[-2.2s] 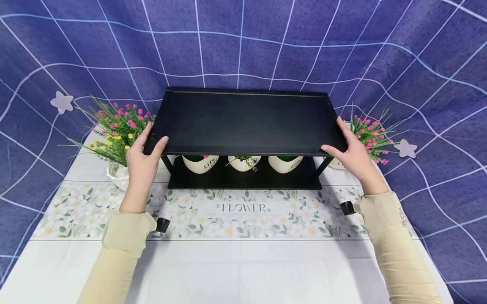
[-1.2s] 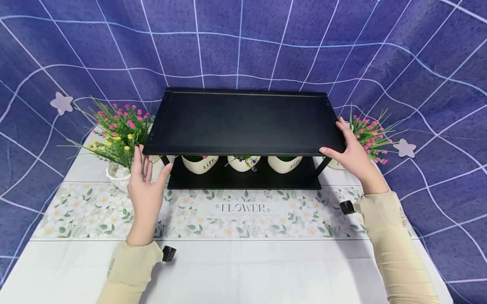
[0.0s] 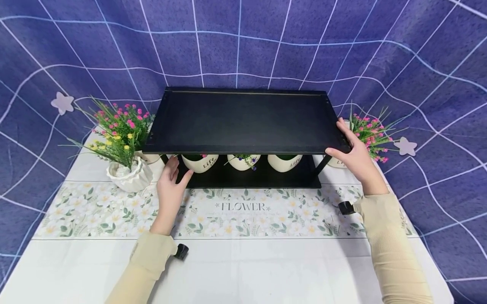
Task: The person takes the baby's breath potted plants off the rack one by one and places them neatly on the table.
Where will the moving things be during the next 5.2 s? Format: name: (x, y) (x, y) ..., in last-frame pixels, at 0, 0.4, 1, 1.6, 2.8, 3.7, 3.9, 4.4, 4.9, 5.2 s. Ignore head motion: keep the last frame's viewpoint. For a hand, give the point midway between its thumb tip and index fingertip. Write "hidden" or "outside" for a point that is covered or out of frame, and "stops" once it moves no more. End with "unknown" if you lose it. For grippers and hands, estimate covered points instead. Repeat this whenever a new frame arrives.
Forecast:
pink baby's breath in cream Life pot: (200, 160) (200, 160) (199, 160) (200, 160) (195, 166) (185, 179) (180, 183) (166, 189) (153, 194) (148, 198)
left hand: (178, 162) (180, 160) (190, 156) (192, 158) (188, 167) (164, 182) (159, 186) (147, 201) (132, 207) (127, 210)

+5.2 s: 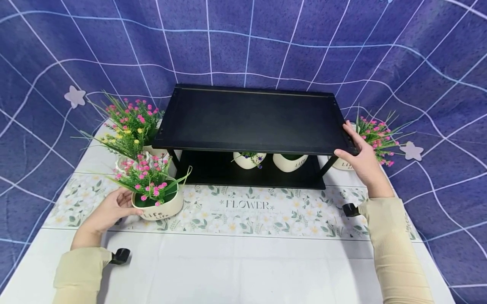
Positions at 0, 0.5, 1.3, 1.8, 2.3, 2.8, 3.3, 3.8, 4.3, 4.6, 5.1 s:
pink baby's breath in cream Life pot: (155, 192) (152, 193) (142, 192) (137, 192) (133, 190) (133, 190) (134, 189) (136, 184) (137, 180) stops
left hand: (135, 204) (133, 204) (120, 208) (114, 207) (109, 207) (105, 208) (109, 199) (109, 191) (110, 186) (110, 186) (104, 190)

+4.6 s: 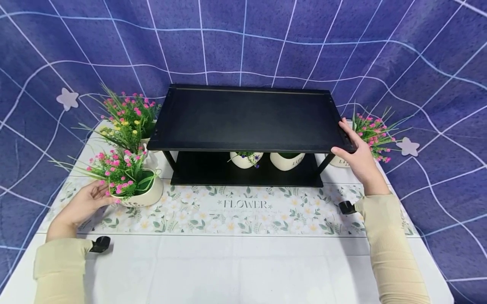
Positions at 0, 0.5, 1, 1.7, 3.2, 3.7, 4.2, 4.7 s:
left hand: (106, 188) (100, 192) (94, 200) (107, 218) (182, 183) (197, 164) (210, 155) (220, 152)

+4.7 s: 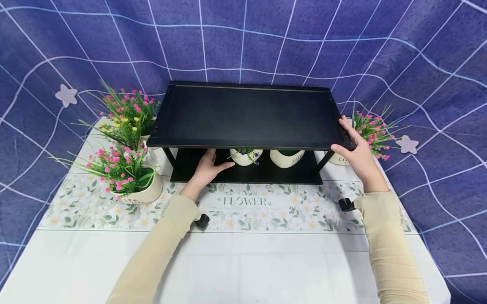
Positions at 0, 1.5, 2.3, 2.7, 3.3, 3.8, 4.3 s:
purple baby's breath in cream Life pot: (247, 155) (247, 154) (244, 156) (241, 160) (232, 169) (223, 175) (212, 181)
left hand: (220, 149) (238, 148) (232, 153) (229, 158) (218, 168) (209, 176) (195, 185)

